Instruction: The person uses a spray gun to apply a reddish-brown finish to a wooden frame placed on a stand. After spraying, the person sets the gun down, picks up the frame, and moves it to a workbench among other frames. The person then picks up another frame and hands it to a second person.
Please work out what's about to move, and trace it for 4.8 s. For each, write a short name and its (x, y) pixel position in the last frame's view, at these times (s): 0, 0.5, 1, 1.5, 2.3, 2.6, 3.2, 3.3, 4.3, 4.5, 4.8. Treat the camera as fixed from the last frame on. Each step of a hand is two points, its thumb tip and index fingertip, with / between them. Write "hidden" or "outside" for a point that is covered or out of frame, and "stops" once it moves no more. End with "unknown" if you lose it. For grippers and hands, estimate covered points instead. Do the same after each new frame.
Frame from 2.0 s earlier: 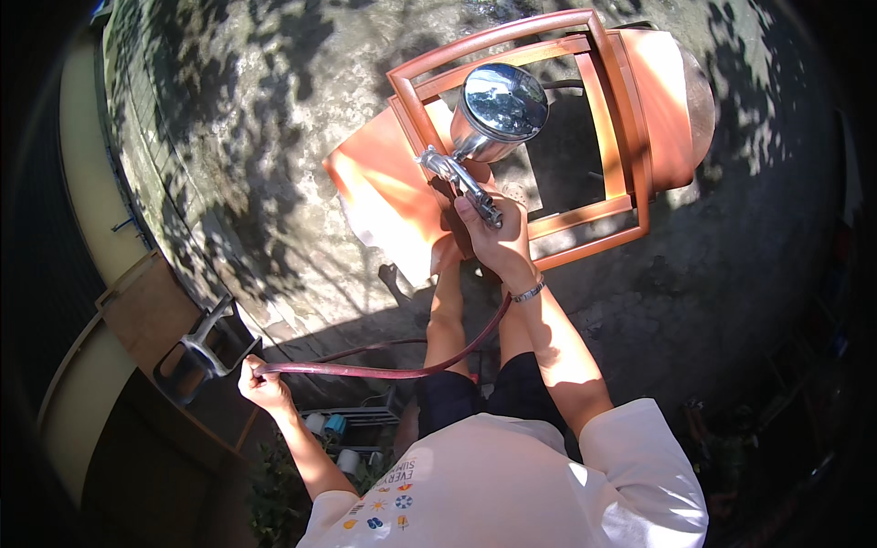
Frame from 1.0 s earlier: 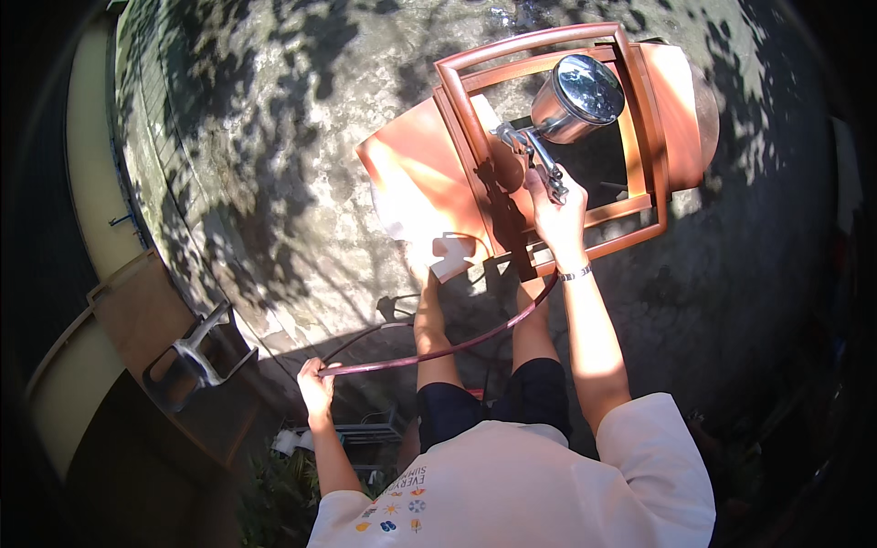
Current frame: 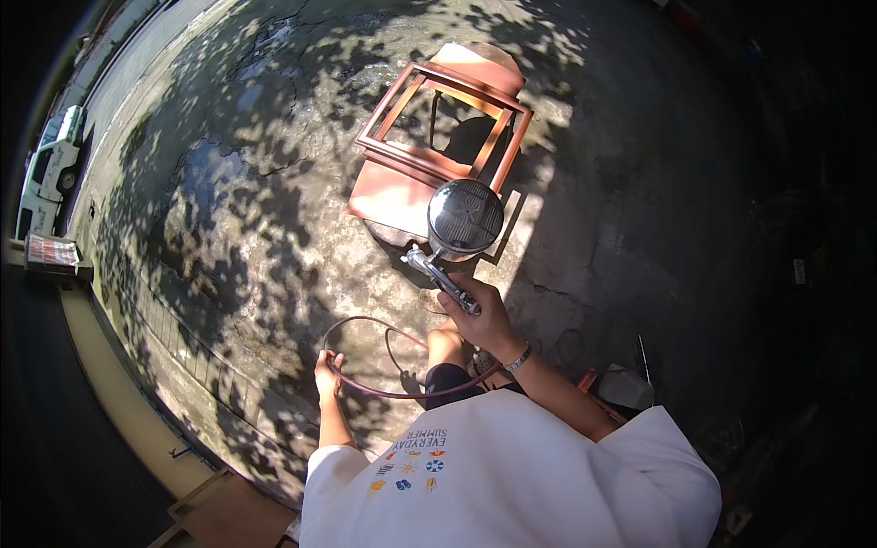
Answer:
metal spray gun with paint cup: (452, 244) (610, 338) (579, 369) (371, 251) (541, 293) (516, 264) (367, 201) (339, 186) (520, 252) (518, 253) (417, 217)
long red air hose: (411, 396) (445, 425) (410, 416) (257, 321) (359, 300) (347, 279) (251, 230) (242, 222) (350, 251) (350, 255) (274, 235)
left hand: (339, 354)/(331, 355) (363, 377)/(353, 374) (334, 369)/(322, 369) (184, 268)/(178, 274) (289, 241)/(282, 237) (279, 219)/(273, 217) (247, 173)/(243, 169) (244, 169)/(241, 164) (286, 187)/(286, 187) (286, 186)/(287, 187) (272, 168)/(270, 165)
right hand: (442, 298)/(448, 281) (571, 376)/(570, 373) (534, 388)/(536, 385) (324, 268)/(338, 267) (512, 287)/(509, 296) (491, 259)/(484, 266) (335, 202)/(338, 206) (311, 188)/(316, 191) (496, 246)/(486, 252) (493, 245)/(485, 251) (383, 213)/(381, 221)

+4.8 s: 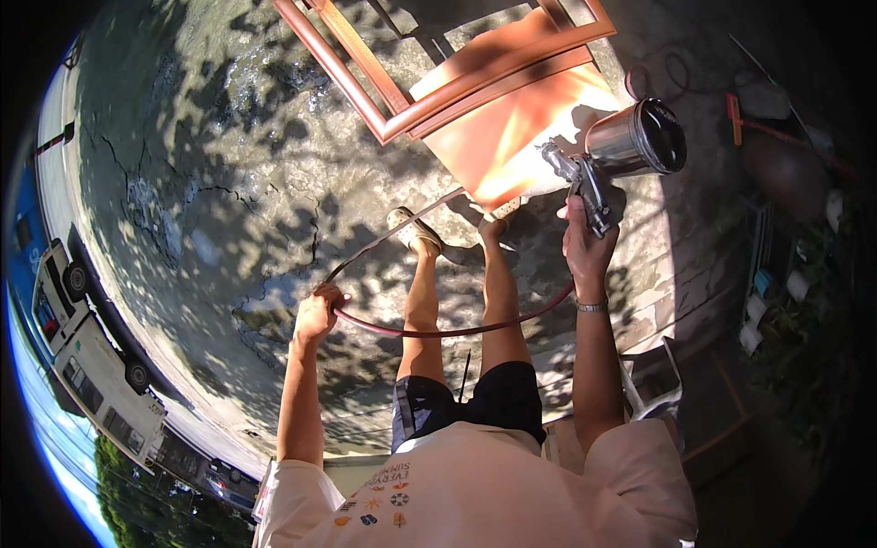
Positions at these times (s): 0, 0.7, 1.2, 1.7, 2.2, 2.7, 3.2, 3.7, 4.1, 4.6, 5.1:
metal spray gun with paint cup: (612, 158) (581, 145) (739, 77) (657, 52) (360, 187) (695, 69) outside outside outside outside outside
long red air hose: (452, 333) (439, 339) (561, 243) (513, 312) (385, 363) (517, 284) (530, 194) (377, 263) (385, 270) (471, 154) (427, 236)
left hand: (346, 297)/(339, 298) (339, 286)/(333, 284) (402, 269)/(400, 267) (372, 278)/(369, 276) (325, 291)/(320, 287) (365, 284)/(369, 278) (364, 255)/(352, 257) (248, 265)/(266, 275) (257, 261)/(275, 273) (329, 249)/(331, 245) (284, 258)/(296, 263)
right hand: (573, 198)/(569, 202) (538, 197)/(538, 203) (710, 84)/(698, 101) (635, 93)/(634, 117) (378, 260)/(387, 242) (664, 88)/(659, 107) outside/(692, 3) (394, 4)/(400, 20) outside/(391, 4) outside outside

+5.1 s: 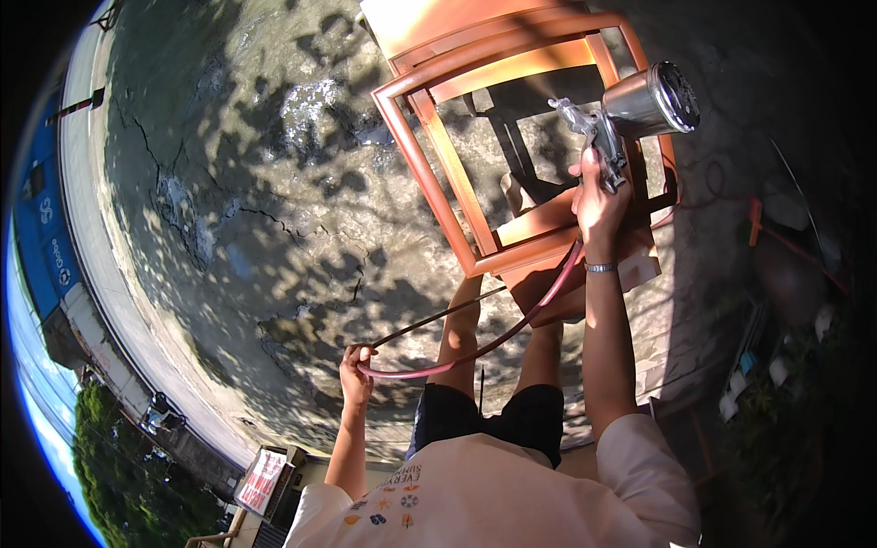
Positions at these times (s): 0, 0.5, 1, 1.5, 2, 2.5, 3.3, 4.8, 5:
metal spray gun with paint cup: (626, 116) (578, 103) (751, 186) (594, 491) (425, 526) (335, 447) (390, 353) (425, 364) (421, 393)
long red air hose: (486, 348) (470, 362) (507, 294) (410, 366) (316, 384) (240, 321) (270, 252) (298, 254) (311, 256)
left hand: (366, 350)/(373, 351) (368, 355)/(370, 352) (372, 329)/(367, 324) (341, 298)/(334, 292) (251, 321)/(253, 318) (201, 256)/(193, 247) (234, 188)/(238, 174) (263, 182)/(264, 169) (270, 185)/(270, 174)
right hand: (585, 154)/(576, 165) (544, 150)/(546, 158) (707, 178)/(692, 176) (554, 473)/(555, 450) (397, 500)/(405, 486) (315, 419)/(315, 404) (364, 326)/(362, 316) (407, 333)/(405, 325) (415, 358)/(413, 348)

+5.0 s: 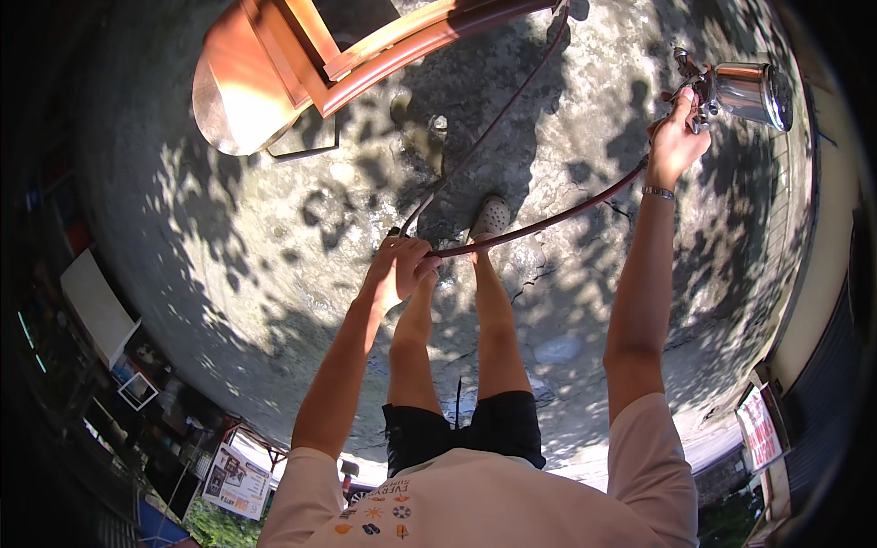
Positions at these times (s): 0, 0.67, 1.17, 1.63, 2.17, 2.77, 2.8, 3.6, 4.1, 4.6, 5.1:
metal spray gun with paint cup: (729, 95) (473, 165) (415, 165) (669, 77) (639, 82) (368, 148) (397, 130) outside (294, 11) outside hidden
long red air hose: (541, 225) (398, 297) (391, 296) (513, 246) (513, 292) (419, 320) (427, 321) (580, 282) (481, 309) (445, 197) (489, 86)
left hand: (435, 260)/(423, 258) (338, 272)/(334, 262) (343, 275)/(340, 264) (413, 257)/(405, 251) (420, 281)/(415, 274) (373, 286)/(371, 275) (375, 287)/(373, 276) (461, 285)/(459, 277) (414, 301)/(414, 289) (407, 275)/(407, 276) (436, 210)/(433, 216)
right hand: (680, 90)/(670, 97) (422, 224)/(431, 223) (387, 229)/(402, 219) (624, 96)/(621, 104) (594, 132)/(588, 142) (348, 246)/(365, 240) (362, 228)/(381, 226) (629, 24)/(632, 51) (275, 111)/(300, 105) outside outside

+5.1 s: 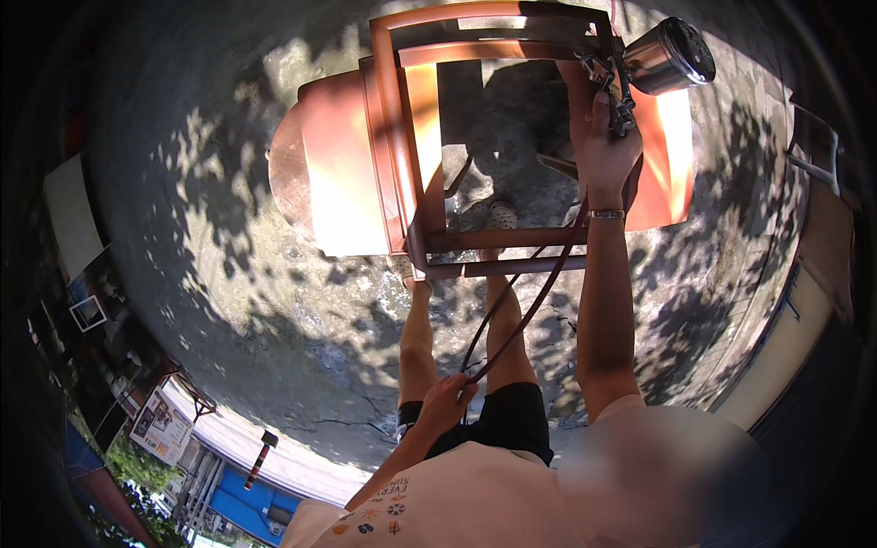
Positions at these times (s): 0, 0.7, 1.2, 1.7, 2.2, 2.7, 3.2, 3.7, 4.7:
metal spray gun with paint cup: (641, 71) (578, 67) (512, 55) (717, 116) (516, 64) (582, 54) (761, 201) (817, 402) hidden
long red air hose: (534, 307) (506, 310) (493, 321) (555, 295) (489, 321) (507, 311) (569, 322) (628, 368) (772, 310)
left hand: (474, 386)/(469, 382) (456, 394)/(455, 390) (448, 397)/(447, 389) (483, 390)/(480, 383) (443, 394)/(443, 387) (453, 390)/(451, 385) (483, 381)/(479, 378) (523, 367)/(516, 363) (717, 276)/(705, 260)
right hand: (598, 95)/(596, 102) (530, 101)/(526, 108) (469, 101)/(478, 102) (674, 112)/(669, 115) (472, 109)/(476, 107) (534, 89)/(538, 93) (723, 203)/(708, 207) (790, 403)/(782, 388) unknown

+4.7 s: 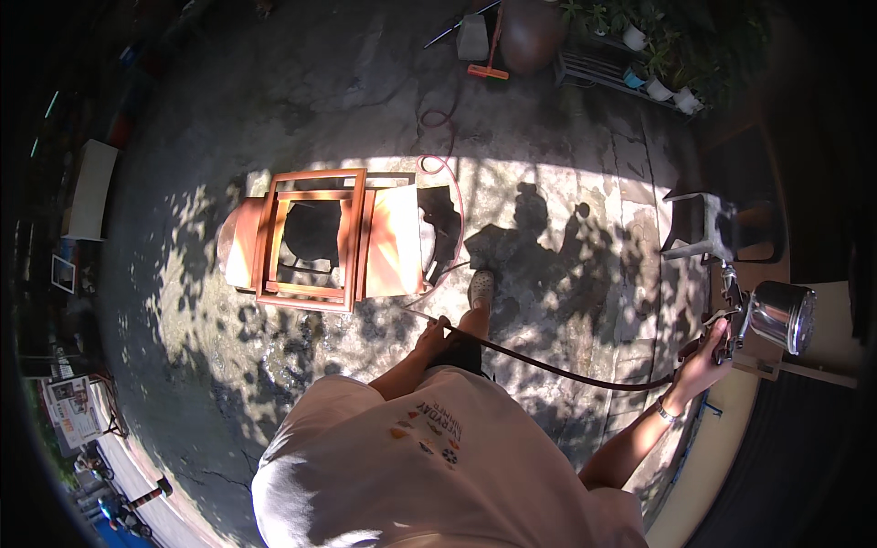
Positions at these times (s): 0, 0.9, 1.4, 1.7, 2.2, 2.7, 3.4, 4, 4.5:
metal spray gun with paint cup: (761, 318) outside outside outside outside outside outside outside outside
long red air hose: (562, 373) (572, 98) (506, 46) (484, 63) (353, 3) outside outside outside outside
left hand: (458, 335)/(447, 324) (474, 91)/(469, 87) (420, 82)/(411, 87) (390, 115)/(390, 124) outside outside outside outside outside
right hand: (717, 322)/(715, 318) outside outside outside outside outside outside outside outside

